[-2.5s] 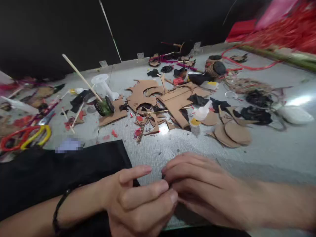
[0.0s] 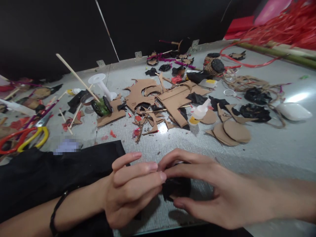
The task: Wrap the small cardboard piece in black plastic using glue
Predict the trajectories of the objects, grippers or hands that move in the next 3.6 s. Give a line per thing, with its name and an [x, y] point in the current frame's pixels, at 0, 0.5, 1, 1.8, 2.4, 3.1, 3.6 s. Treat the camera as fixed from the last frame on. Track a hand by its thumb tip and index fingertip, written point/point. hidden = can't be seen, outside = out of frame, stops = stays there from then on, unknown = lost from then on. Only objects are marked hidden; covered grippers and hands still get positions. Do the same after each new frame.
cardboard disc wrapped in black plastic: [176, 187] [173, 186] [170, 185] [175, 180] [175, 181] [174, 183] [174, 184]
right hand: [175, 198]/[157, 182] [171, 201]/[168, 185] [171, 194]/[169, 182] [196, 148]/[185, 153] [225, 130]/[206, 124] [211, 117]/[187, 116] [219, 139]/[201, 121]

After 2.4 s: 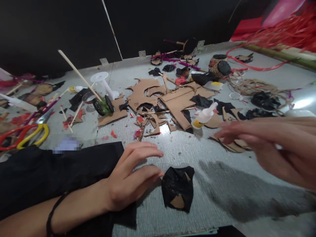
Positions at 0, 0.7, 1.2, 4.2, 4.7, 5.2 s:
white glue bottle with yellow label: [204, 117] [202, 116] [202, 120] [202, 120] [202, 120] [199, 131]
left hand: [160, 171]/[160, 172] [158, 173]/[161, 175] [159, 175]/[163, 175] [152, 179]/[156, 183] [153, 178]/[157, 183] [172, 233]/[168, 199]
right hand: [235, 137]/[215, 130] [217, 122]/[192, 119] [229, 148]/[211, 128] unknown

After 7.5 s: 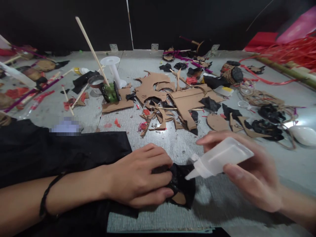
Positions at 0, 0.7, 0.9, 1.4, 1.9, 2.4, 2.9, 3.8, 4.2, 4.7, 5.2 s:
white glue bottle with yellow label: [222, 158] [211, 157] [212, 157] [212, 153] [211, 153] [219, 157] [212, 150] [215, 156] [205, 160] stops
left hand: [172, 192]/[167, 182] [173, 194]/[169, 181] [172, 194]/[170, 182] [172, 193]/[168, 182] [173, 193]/[168, 182] [172, 193]/[167, 182] [172, 192]/[168, 183] [172, 189]/[169, 181] [171, 177]/[167, 172] [168, 171]/[166, 172] [170, 175]/[168, 174]
right hand: [222, 161]/[205, 150] [199, 160]/[204, 160] [197, 162]/[201, 158] [202, 157]/[200, 152] [200, 157]/[202, 157] [210, 156]/[203, 151] [212, 153]/[203, 143] [211, 166]/[209, 150] [206, 176]/[202, 150] [208, 177]/[205, 151] [206, 181]/[202, 153]

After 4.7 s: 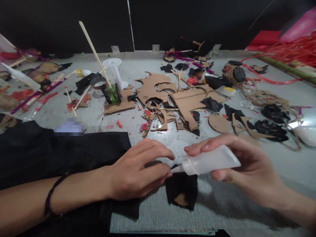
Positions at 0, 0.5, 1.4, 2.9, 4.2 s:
white glue bottle with yellow label: [210, 161] [209, 163] [213, 160] [219, 161] [216, 175]
left hand: [170, 172]/[168, 173] [172, 176]/[170, 175] [170, 175]/[172, 172] [172, 181]/[173, 180] [174, 188]/[170, 181]
right hand: [211, 178]/[207, 153] [208, 183]/[204, 155] [213, 181]/[207, 151] [210, 173]/[208, 155] [206, 180]/[205, 170]

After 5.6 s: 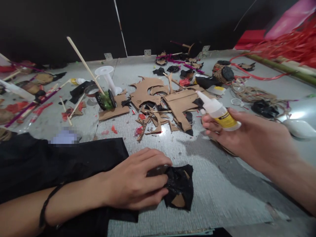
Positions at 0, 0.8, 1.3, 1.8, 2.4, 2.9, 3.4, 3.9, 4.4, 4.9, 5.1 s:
white glue bottle with yellow label: [219, 113] [208, 115] stops
right hand: [224, 108]/[211, 117] [197, 127]/[209, 114] [200, 124]/[208, 113] unknown

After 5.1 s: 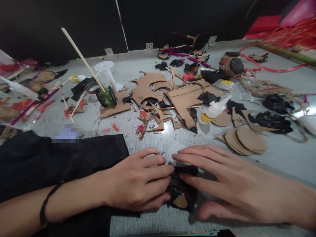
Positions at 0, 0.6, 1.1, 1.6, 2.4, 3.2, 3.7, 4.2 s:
right hand: [196, 218]/[183, 180] [195, 203]/[183, 171] [198, 217]/[184, 179] [200, 219]/[184, 180] [196, 206]/[181, 171] [201, 222]/[183, 180] [206, 187]/[195, 171] [203, 171]/[195, 172]

